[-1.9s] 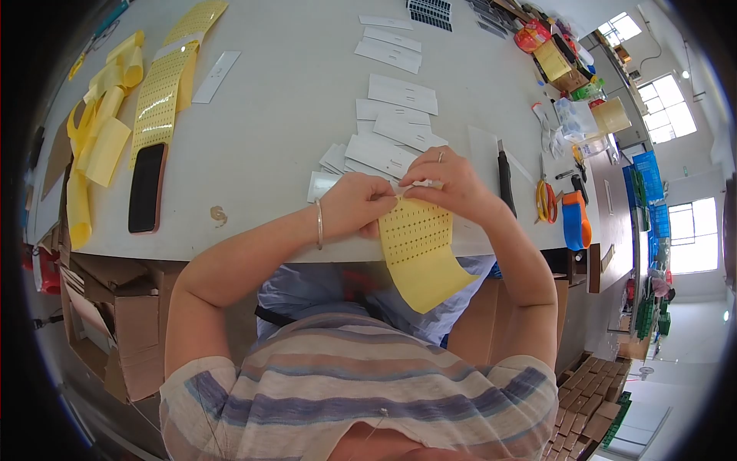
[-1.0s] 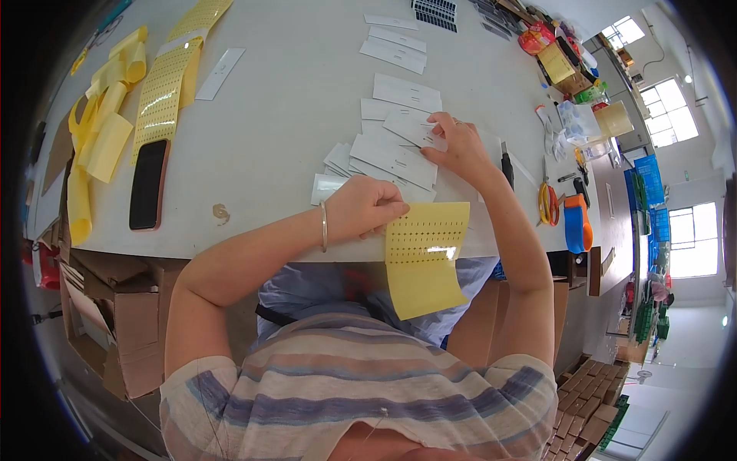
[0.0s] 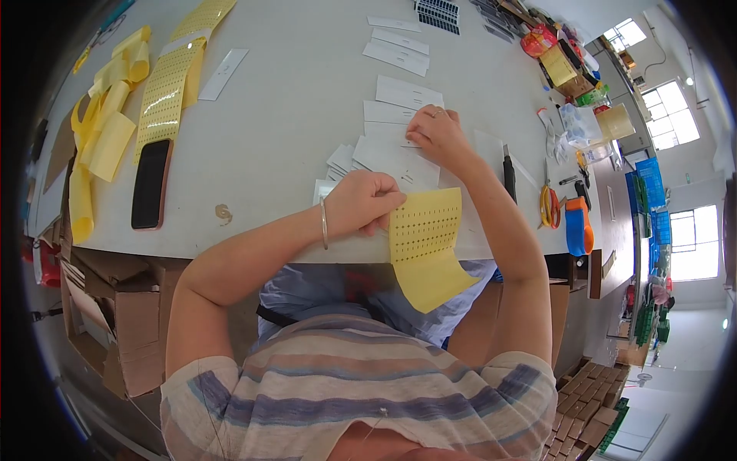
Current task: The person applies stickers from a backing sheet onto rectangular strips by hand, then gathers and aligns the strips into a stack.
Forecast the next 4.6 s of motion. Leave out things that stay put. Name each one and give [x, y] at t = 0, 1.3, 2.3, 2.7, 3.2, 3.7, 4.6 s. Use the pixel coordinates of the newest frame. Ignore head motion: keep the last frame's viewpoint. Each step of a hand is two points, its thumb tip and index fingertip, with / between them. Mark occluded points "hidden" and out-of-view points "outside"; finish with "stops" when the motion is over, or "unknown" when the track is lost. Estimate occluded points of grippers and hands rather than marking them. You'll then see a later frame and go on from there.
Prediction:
yellow sticker backing sheet: [427, 248] [431, 237] [428, 231] [431, 230] [428, 235] [424, 211] [415, 193]
white rectangular strip: [407, 99] [404, 99] [407, 101] [405, 99] [405, 111] [412, 122] [412, 122]
left hand: [402, 196]/[394, 212] [401, 189]/[393, 206] [389, 163]/[388, 187] [397, 176]/[388, 198] [400, 184]/[393, 197] [388, 162]/[386, 176] [387, 171]/[394, 142]
right hand: [411, 135]/[415, 132] [409, 106]/[413, 106] [406, 169]/[408, 168] [417, 97]/[418, 94] [421, 123]/[421, 100] [453, 155]/[448, 150] [439, 173]/[445, 149]

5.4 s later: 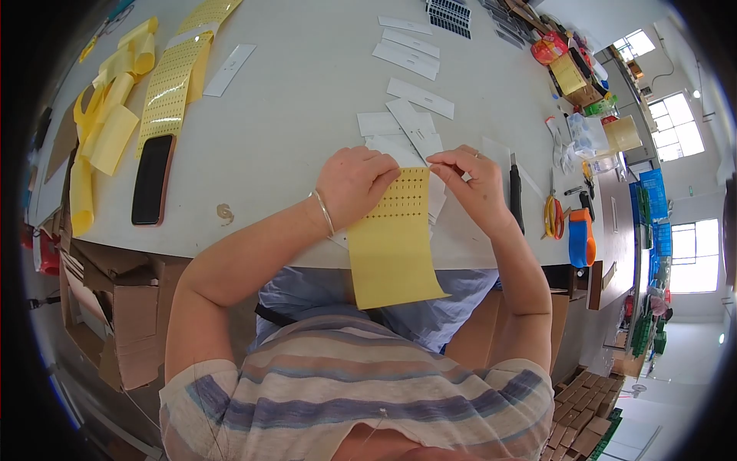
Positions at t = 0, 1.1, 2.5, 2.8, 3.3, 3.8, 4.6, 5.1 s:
yellow sticker backing sheet: [393, 236] [407, 237] [387, 116] [384, 115] stops
left hand: [393, 174]/[389, 174] [395, 173]/[390, 174] [382, 69]/[377, 73] [382, 72]/[374, 77] [385, 78]/[377, 80] stops
right hand: [435, 167]/[431, 161] [428, 102]/[430, 78] [407, 69]/[405, 70] [399, 73]/[400, 73] [404, 78]/[404, 79] stops

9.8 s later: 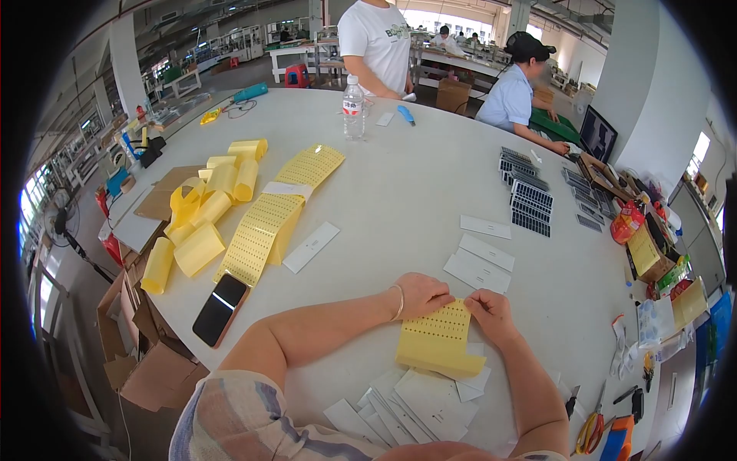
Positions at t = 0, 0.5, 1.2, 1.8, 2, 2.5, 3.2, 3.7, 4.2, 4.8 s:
right hand: [468, 303]/[467, 306] [464, 304]/[464, 304] [471, 301]/[463, 297] [471, 300]/[465, 296] [471, 298]/[465, 293] [467, 301]/[466, 296] [466, 301]/[468, 295] [466, 301]/[466, 293] [494, 276]/[494, 274] [478, 274]/[481, 261]

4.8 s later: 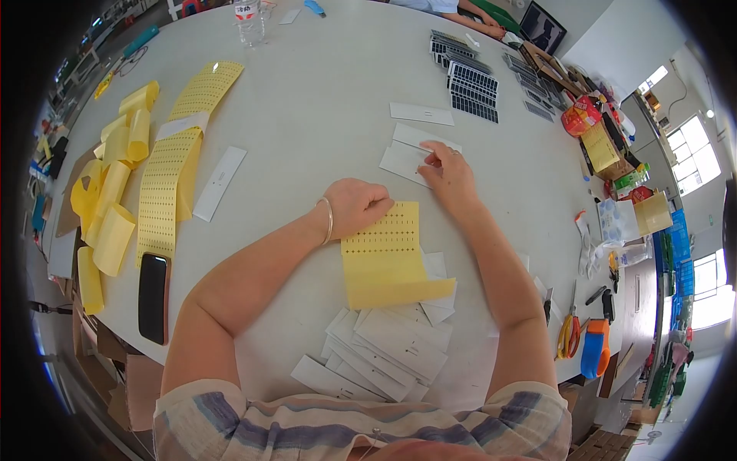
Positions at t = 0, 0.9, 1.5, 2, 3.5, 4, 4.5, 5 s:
yellow sticker backing sheet: [385, 256] [390, 244] [390, 252] [391, 243] [390, 240] [389, 245] stops
white rectangular strip: [421, 114] [421, 114] [421, 114] [421, 114] [421, 114] [421, 114] [409, 132] [407, 146]
white rectangular strip: [421, 137] [421, 137] [421, 137] [421, 137] [424, 141] [424, 145] [416, 171] [416, 171]
white rectangular strip: [420, 161] hidden hidden [423, 223] stops
white rectangular strip: [409, 169] [409, 169] [409, 169] [424, 164] [416, 194] stops
left hand: [387, 203]/[374, 211] [387, 197]/[378, 201] [384, 192]/[378, 196] [387, 198]/[375, 205] [382, 196]/[373, 203] [381, 198]/[374, 205] [378, 200]/[375, 204] [377, 192]/[375, 197]
right hand: [423, 171]/[423, 155] [409, 192]/[405, 188] [404, 196]/[405, 192] [442, 153]/[441, 152] [439, 136]/[441, 136] [432, 156]/[431, 129] [433, 140]/[432, 133] [399, 195]/[401, 191]

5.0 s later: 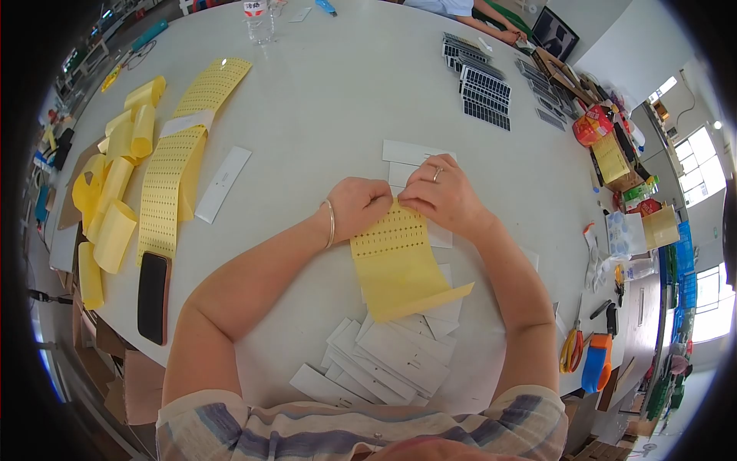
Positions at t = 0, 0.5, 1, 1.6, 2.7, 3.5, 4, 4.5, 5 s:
yellow sticker backing sheet: [394, 259] [396, 252] [396, 248] [364, 153] [366, 161] stops
pile of white rectangular strips: [388, 360] [388, 360] [388, 360] [388, 360] [388, 360] [388, 360] [388, 360] [388, 360] [380, 340]
glossy white rectangular strip: [327, 388] [327, 388] [327, 388] [327, 388] [327, 388] [327, 388] [327, 388] [338, 394] [336, 400]
left hand: [385, 200]/[383, 205] [386, 199]/[379, 206] [380, 190]/[379, 195] [351, 165]/[333, 137] [525, 322]/[532, 282] [407, 427]/[441, 402] [372, 409]/[393, 385] [363, 435]/[387, 405] [334, 429]/[348, 407]
right hand: [408, 203]/[410, 199] [432, 147]/[433, 148] [455, 126]/[454, 108] [556, 214]/[535, 202] unknown

